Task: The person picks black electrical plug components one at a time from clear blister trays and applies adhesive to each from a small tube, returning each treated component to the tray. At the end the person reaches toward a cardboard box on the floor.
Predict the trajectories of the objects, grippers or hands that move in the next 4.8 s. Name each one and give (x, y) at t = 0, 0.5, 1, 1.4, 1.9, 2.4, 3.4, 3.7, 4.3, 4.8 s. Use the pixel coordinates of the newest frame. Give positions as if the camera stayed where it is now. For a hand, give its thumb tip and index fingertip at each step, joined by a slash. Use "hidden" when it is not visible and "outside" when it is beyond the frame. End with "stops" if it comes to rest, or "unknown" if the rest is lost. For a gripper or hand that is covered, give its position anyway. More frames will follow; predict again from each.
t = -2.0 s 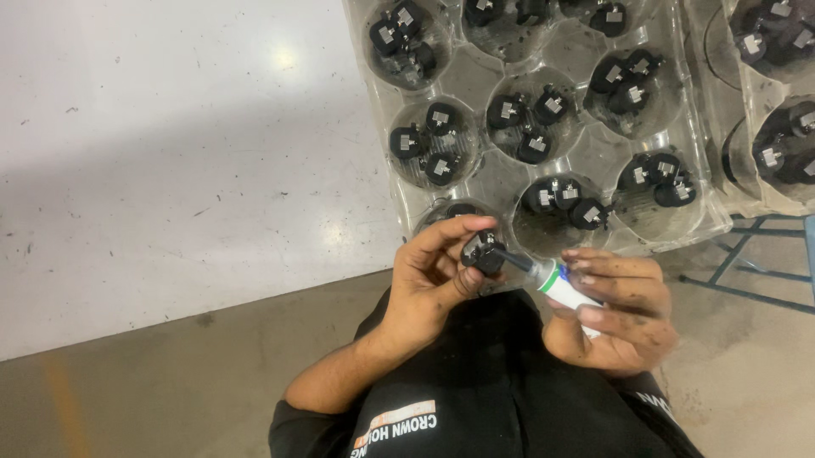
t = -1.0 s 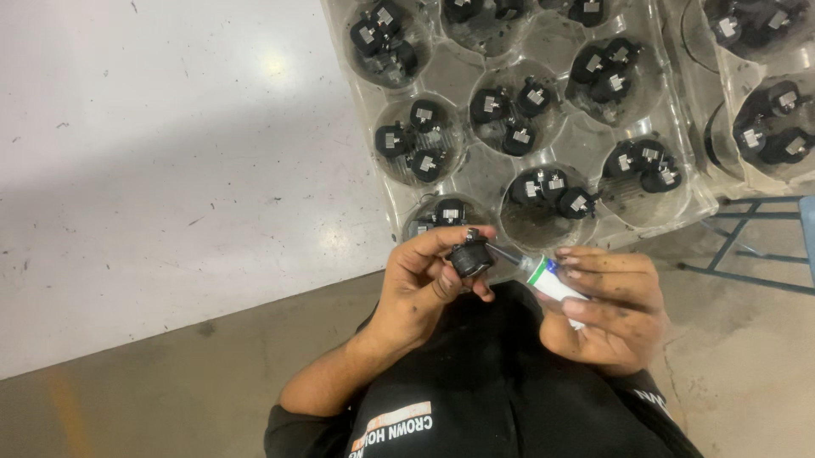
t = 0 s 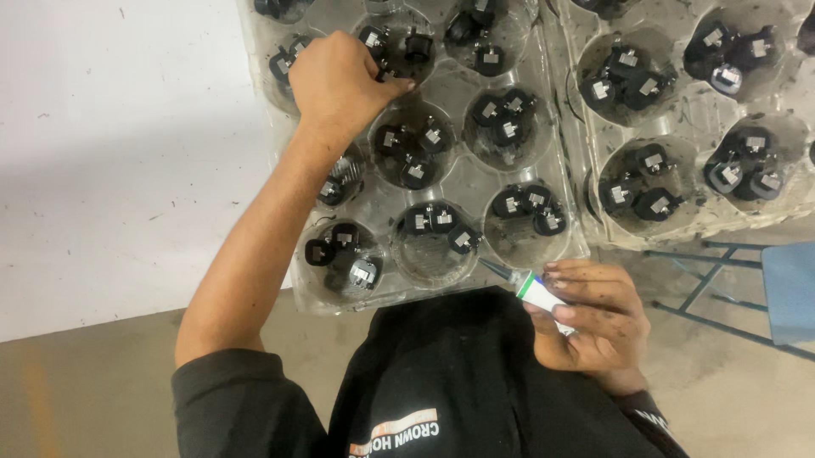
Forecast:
white adhesive tube with green band: (535, 293) (549, 297) (548, 295) (462, 304) (409, 296) (399, 291) (427, 293) (418, 299) (427, 300) (524, 295)
black plug component: (418, 47) (425, 47) (339, 170) (344, 268) (317, 259) (318, 244) (333, 263) (344, 277) (342, 279) (379, 77)
left hand: (404, 90)/(366, 89) (414, 48)/(418, 29) (380, 182)/(346, 168) (389, 285)/(363, 233) (346, 270)/(338, 231) (348, 264)/(339, 220) (352, 286)/(366, 237) (355, 298)/(380, 251) (344, 292)/(374, 257) (407, 97)/(401, 48)
right hand: (529, 302)/(558, 305) (541, 311)/(573, 315) (531, 303)/(578, 304) (456, 311)/(486, 316) (409, 314)/(417, 320) (390, 313)/(407, 312) (420, 299)/(445, 314) (409, 332)/(427, 323) (430, 319)/(439, 328) (512, 306)/(552, 316)

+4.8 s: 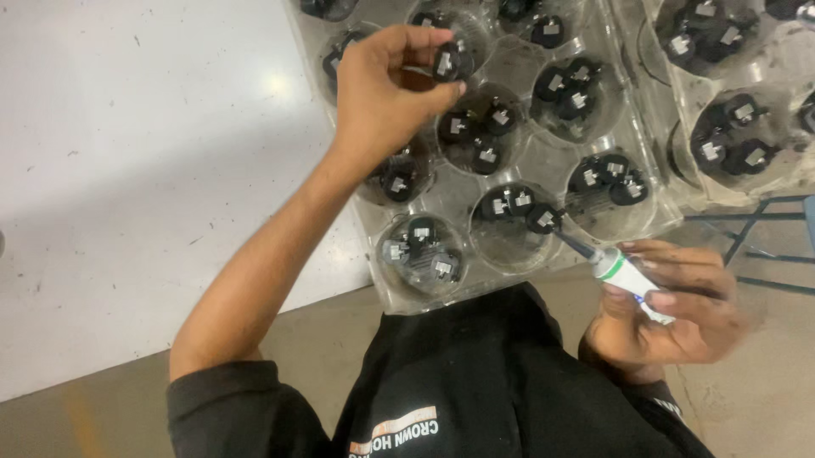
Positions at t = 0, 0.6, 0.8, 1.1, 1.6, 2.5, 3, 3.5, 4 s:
white adhesive tube with green band: (620, 270) (632, 253) (632, 247) (618, 251) (618, 263) (477, 294) (472, 296) (473, 298) (495, 302)
black plug component: (450, 61) (472, 37) stops
black plug component: hidden hidden hidden hidden outside (368, 273) (377, 272) (380, 270) (399, 290)
left hand: (461, 82)/(452, 31) (462, 52)/(444, 21) unknown
right hand: (608, 282)/(655, 287) (624, 261)/(673, 261) (622, 257)/(672, 255) (613, 262)/(659, 261) (618, 271)/(664, 276) (473, 319)/(504, 310) (469, 324)/(487, 318) (465, 327)/(488, 321) (482, 333)/(510, 320)

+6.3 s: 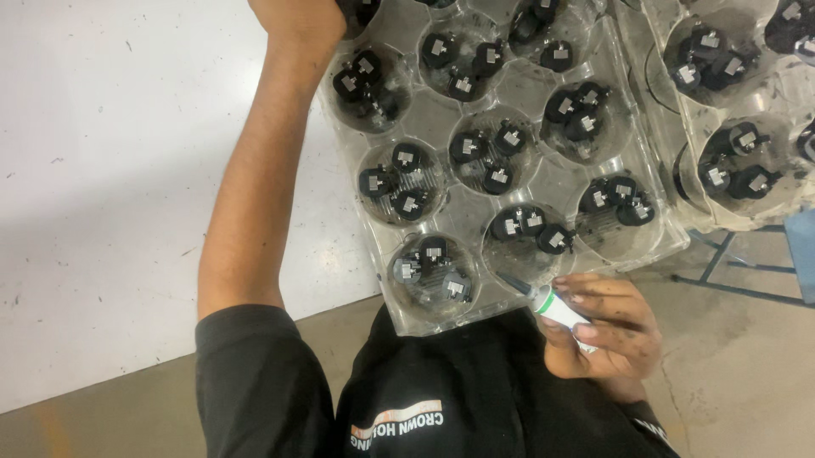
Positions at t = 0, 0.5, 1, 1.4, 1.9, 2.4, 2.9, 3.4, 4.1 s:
white adhesive tube with green band: (553, 307) (533, 277) (506, 326) (497, 340) (499, 349) (500, 350) (506, 343) (504, 330) (561, 325)
black plug component: hidden (367, 189) (415, 302) (420, 315) (423, 318) (424, 313) (438, 328) (432, 319) (357, 98)
right hand: (551, 318)/(580, 322) (527, 292)/(565, 285) (499, 346)/(527, 349) (490, 363)/(516, 367) (488, 362)/(517, 374) (493, 366)/(518, 375) (496, 363)/(526, 368) (494, 358)/(523, 356) (548, 328)/(592, 342)

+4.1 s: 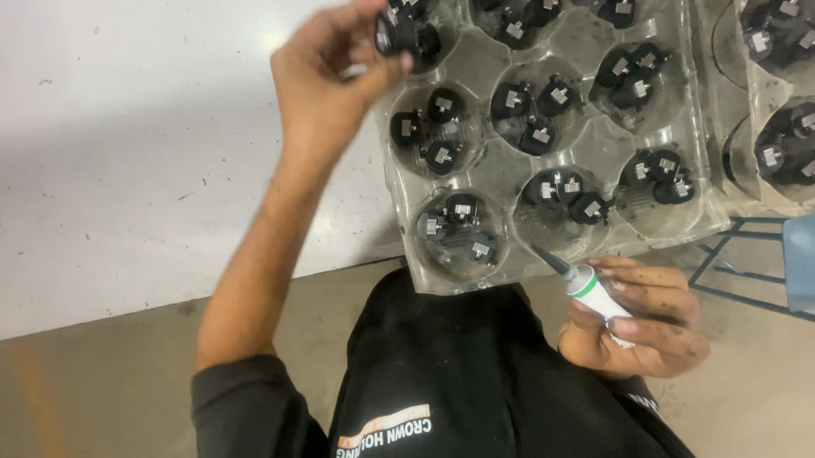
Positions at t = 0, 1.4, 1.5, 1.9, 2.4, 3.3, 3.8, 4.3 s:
white adhesive tube with green band: (595, 294) (609, 263) (614, 263) (564, 268) (529, 299) (524, 313) stops
black plug component: (396, 34) outside stops
black plug component: hidden hidden hidden (428, 207) (442, 254) (454, 268) (452, 266) (466, 290)
right hand: (581, 296)/(627, 313) (592, 264)/(628, 279) (602, 264)/(636, 282) (547, 272)/(594, 285) (515, 320)/(558, 320) (512, 329)/(544, 341) (513, 334)/(544, 342) (513, 339)/(544, 337)

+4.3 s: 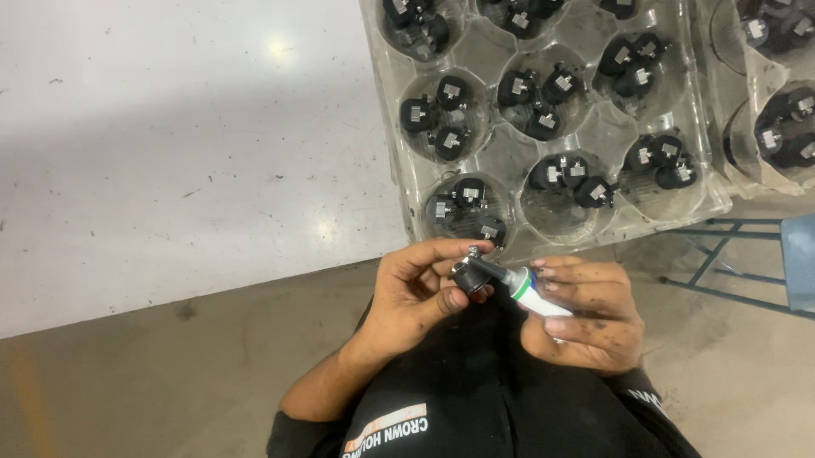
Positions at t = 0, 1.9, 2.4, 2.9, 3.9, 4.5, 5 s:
white adhesive tube with green band: (531, 293) (611, 232) (613, 239) (623, 246) (539, 258) (536, 294) (543, 301)
black plug component: (472, 275) outside outside outside hidden hidden hidden
black plug component: hidden hidden hidden outside (440, 240) (467, 255) (468, 258)
right hand: (520, 322)/(552, 318) (601, 237)/(642, 243) (604, 244)/(637, 248) (609, 250)/(651, 260) (522, 264)/(571, 261) (527, 330)/(558, 320) (528, 330)/(563, 323)

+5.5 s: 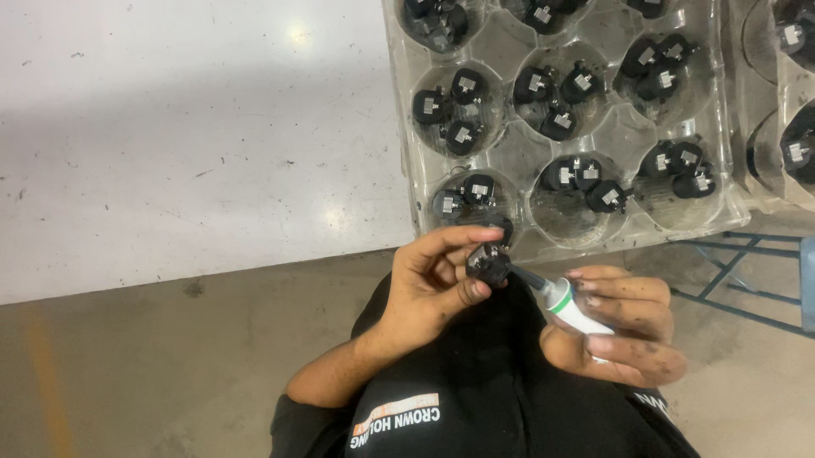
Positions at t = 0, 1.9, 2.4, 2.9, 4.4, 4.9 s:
white adhesive tube with green band: (569, 307) (592, 259) (573, 260) (615, 236) (551, 319) (549, 326)
right hand: (561, 326)/(607, 329) (581, 262)/(614, 270) (557, 277)/(589, 274) (599, 235)/(633, 250) (534, 326)/(571, 337) (528, 351)/(572, 344)

